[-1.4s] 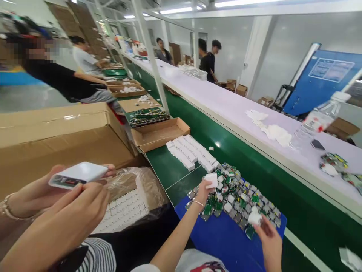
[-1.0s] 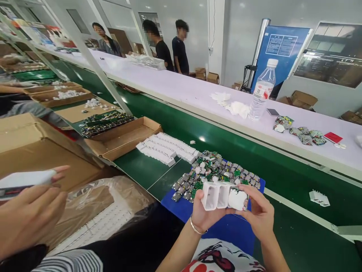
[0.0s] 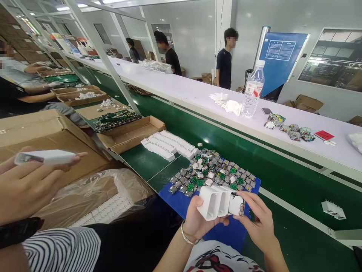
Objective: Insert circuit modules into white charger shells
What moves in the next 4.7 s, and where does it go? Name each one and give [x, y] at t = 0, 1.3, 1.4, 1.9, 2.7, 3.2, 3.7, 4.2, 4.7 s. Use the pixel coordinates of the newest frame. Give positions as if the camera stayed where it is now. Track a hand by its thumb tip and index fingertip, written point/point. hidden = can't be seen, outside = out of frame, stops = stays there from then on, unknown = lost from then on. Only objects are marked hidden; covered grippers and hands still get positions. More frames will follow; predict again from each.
bunch of three white charger shells: [217, 203] [209, 215] [209, 215] [198, 215] [207, 219] [212, 223] [217, 222] [213, 228] [215, 230]
circuit module with white pad: [236, 205] [221, 218] [220, 218] [209, 216] [218, 222] [223, 226] [228, 225] hidden hidden
circuit module with white pad: hidden hidden hidden [230, 194] [241, 203] [248, 204] [252, 202] [227, 229] [230, 233]
right hand: [236, 214]/[240, 194] [238, 200]/[231, 198] [244, 197]/[239, 196] [227, 198]/[231, 188] [240, 205]/[242, 200] [246, 206]/[253, 202] [250, 204]/[256, 201] [230, 238]/[231, 219] [234, 243]/[237, 224]

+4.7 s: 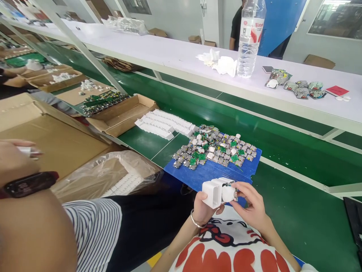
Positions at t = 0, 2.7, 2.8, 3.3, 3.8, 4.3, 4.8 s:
bunch of three white charger shells: [215, 193] [231, 174] [230, 169] [228, 176] [223, 184] [226, 187] [234, 188]
circuit module with white pad: [229, 193] [234, 175] [232, 168] hidden hidden hidden hidden
circuit module with white pad: hidden [265, 146] [266, 143] [232, 178] [230, 189] [233, 195] [239, 190]
left hand: [207, 194]/[221, 190] [225, 168]/[235, 175] [224, 165]/[233, 172] [221, 173]/[233, 175] [219, 184]/[232, 183] [220, 188]/[233, 189] [226, 184]/[239, 188]
right hand: [234, 202]/[234, 186] [264, 142]/[267, 143] [264, 142]/[267, 142] [235, 188]/[234, 170] [235, 201]/[236, 181] [240, 206]/[242, 187] [240, 201]/[242, 179]

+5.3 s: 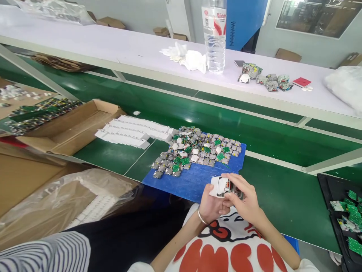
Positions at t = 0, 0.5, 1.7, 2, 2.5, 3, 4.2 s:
bunch of three white charger shells: [223, 187] [222, 189] [235, 213] [235, 216] [217, 198] [195, 201] [206, 206]
circuit module with white pad: hidden hidden [243, 222] [244, 224] [226, 203] [205, 202] [214, 210]
circuit module with white pad: hidden hidden [236, 214] [236, 216] [219, 197] [196, 200] [208, 205]
circuit module with white pad: [225, 186] [225, 190] [229, 205] [230, 207] [211, 193] [188, 199] [201, 201]
thin metal tool: [218, 172] [218, 172] [218, 172] [218, 172] [218, 172] [209, 178] [204, 191]
left hand: [214, 184]/[227, 188] [215, 187]/[228, 189] [228, 198]/[239, 220] [229, 200]/[241, 223] [211, 192]/[220, 202] [186, 196]/[202, 205] [198, 196]/[212, 210]
right hand: [226, 192]/[223, 175] [230, 199]/[228, 181] [228, 210]/[224, 200] [227, 211]/[223, 201] [236, 174]/[236, 172] [219, 178]/[217, 181] [221, 183]/[214, 187]

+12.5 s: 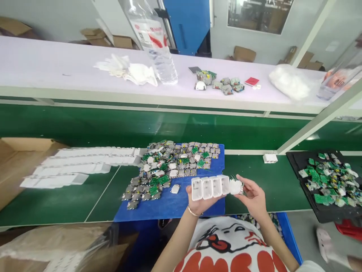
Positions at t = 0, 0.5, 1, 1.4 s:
bunch of four white charger shells: [210, 187] [182, 201] [129, 228] [146, 218]
circuit module with white pad: [236, 187] [222, 187] [203, 189] [158, 214]

